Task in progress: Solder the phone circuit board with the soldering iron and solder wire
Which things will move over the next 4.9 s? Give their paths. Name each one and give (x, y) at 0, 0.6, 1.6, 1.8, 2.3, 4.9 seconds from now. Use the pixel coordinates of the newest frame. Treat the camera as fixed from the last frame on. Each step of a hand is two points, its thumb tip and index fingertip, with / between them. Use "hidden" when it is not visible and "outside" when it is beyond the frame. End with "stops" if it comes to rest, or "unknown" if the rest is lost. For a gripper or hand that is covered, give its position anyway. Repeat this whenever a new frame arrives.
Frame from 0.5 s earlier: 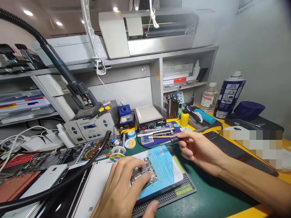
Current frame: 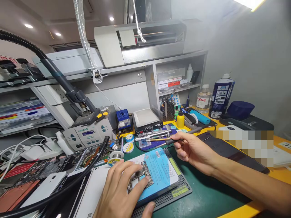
phone circuit board: (140, 176) (140, 180) (139, 184) (140, 183) (140, 182) (138, 184)
left hand: (146, 192)/(149, 181) (141, 190)/(148, 189) (141, 193)/(143, 188) (134, 187)/(132, 195) (143, 197)/(149, 189) unknown

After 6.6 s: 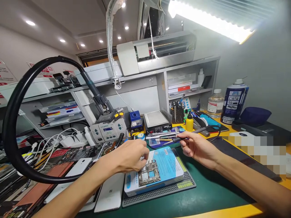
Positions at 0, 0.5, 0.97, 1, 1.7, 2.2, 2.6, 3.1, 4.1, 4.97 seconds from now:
grey soldering iron: (190, 134) (190, 134) (190, 133) (190, 133) (186, 134) (178, 130) (173, 132) (171, 135) (168, 141) (168, 142)
left hand: (149, 163)/(144, 159) (150, 164)/(145, 160) (147, 158)/(140, 156) (147, 157)/(140, 156) (135, 153)/(132, 159) (125, 167)/(127, 168) (129, 168)/(125, 170) (132, 167)/(137, 169) (128, 166)/(129, 171) (128, 165)/(130, 170)
right hand: (177, 131)/(178, 137) (177, 130)/(178, 136) (177, 130)/(180, 136) (177, 130)/(180, 137) (176, 135)/(181, 139) (169, 130)/(172, 135) (163, 133)/(167, 138) (159, 137)/(165, 142) (152, 146)/(159, 151) (151, 147)/(156, 151)

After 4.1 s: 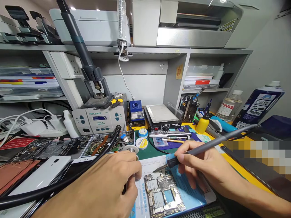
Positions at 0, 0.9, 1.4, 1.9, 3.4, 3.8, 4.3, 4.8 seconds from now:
grey soldering iron: (200, 150) (199, 151) (204, 142) (209, 141) (212, 141) (212, 140) (220, 156) (227, 174)
phone circuit board: (164, 193) (164, 193) (163, 193) hidden (166, 178) (167, 179) (168, 177) (173, 182)
left hand: (131, 180)/(132, 189) (131, 178)/(133, 188) (135, 207)/(146, 181) unknown
right hand: (173, 154)/(179, 161) (170, 156)/(174, 160) (182, 141)/(186, 150) (186, 140)/(190, 148) (194, 144)/(198, 150) (196, 139)/(202, 149) (179, 148)/(173, 143) (184, 158)/(179, 155)

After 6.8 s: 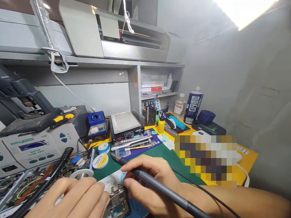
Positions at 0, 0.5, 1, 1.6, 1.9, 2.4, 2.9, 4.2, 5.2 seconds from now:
grey soldering iron: (157, 185) (155, 183) (162, 181) (150, 182) (150, 183) (158, 170) (160, 163) (141, 183) (140, 180)
phone circuit board: (116, 202) (117, 203) (115, 206) (109, 207) (108, 208) (113, 196) (116, 197) (113, 205) (113, 203)
right hand: (127, 185)/(121, 174) (127, 184)/(122, 174) (126, 181)/(123, 173) (125, 188)/(124, 181) (125, 188)/(122, 182) (124, 171)/(126, 163) (125, 166)/(127, 157) (122, 188)/(115, 175) (113, 180)/(116, 173)

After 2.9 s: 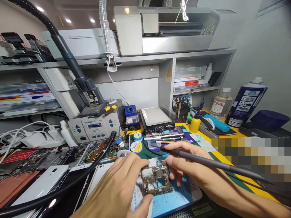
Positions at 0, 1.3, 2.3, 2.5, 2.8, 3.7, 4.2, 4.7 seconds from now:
grey soldering iron: (205, 162) (185, 175) (183, 171) (184, 171) (186, 170) (195, 173) (192, 173) (190, 179)
phone circuit board: (156, 180) (156, 185) (156, 183) (156, 183) (156, 183) (156, 184) (157, 185) (157, 186)
left hand: (140, 190)/(149, 165) (144, 175)/(148, 181) (137, 164)/(142, 170) (136, 164)/(141, 169) (135, 163)/(142, 168) (136, 167)/(143, 169) (142, 174)/(150, 173) (143, 175)/(151, 176)
right hand: (166, 155)/(164, 148) (163, 174)/(158, 160) (157, 164)/(157, 159) (156, 162)/(157, 156) (158, 163)/(158, 156) (162, 162)/(162, 156) (162, 172)/(160, 157) (164, 173)/(160, 168)

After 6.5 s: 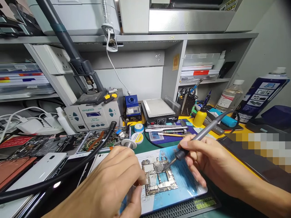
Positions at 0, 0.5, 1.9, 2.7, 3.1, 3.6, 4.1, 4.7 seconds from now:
grey soldering iron: (198, 137) (197, 138) (195, 145) (195, 153) (193, 155) (193, 157) (194, 159) (194, 159)
left hand: (132, 180)/(139, 188) (133, 176)/(139, 187) (126, 190)/(130, 195) (128, 185)/(126, 198) (131, 193)/(131, 199) (132, 189)/(131, 197) (131, 197)/(133, 199) (130, 194)/(132, 199)
right hand: (179, 142)/(184, 154) (177, 144)/(184, 155) (171, 153)/(180, 163) (168, 170)/(175, 172) (163, 169)/(172, 174) (163, 172)/(171, 174) stops

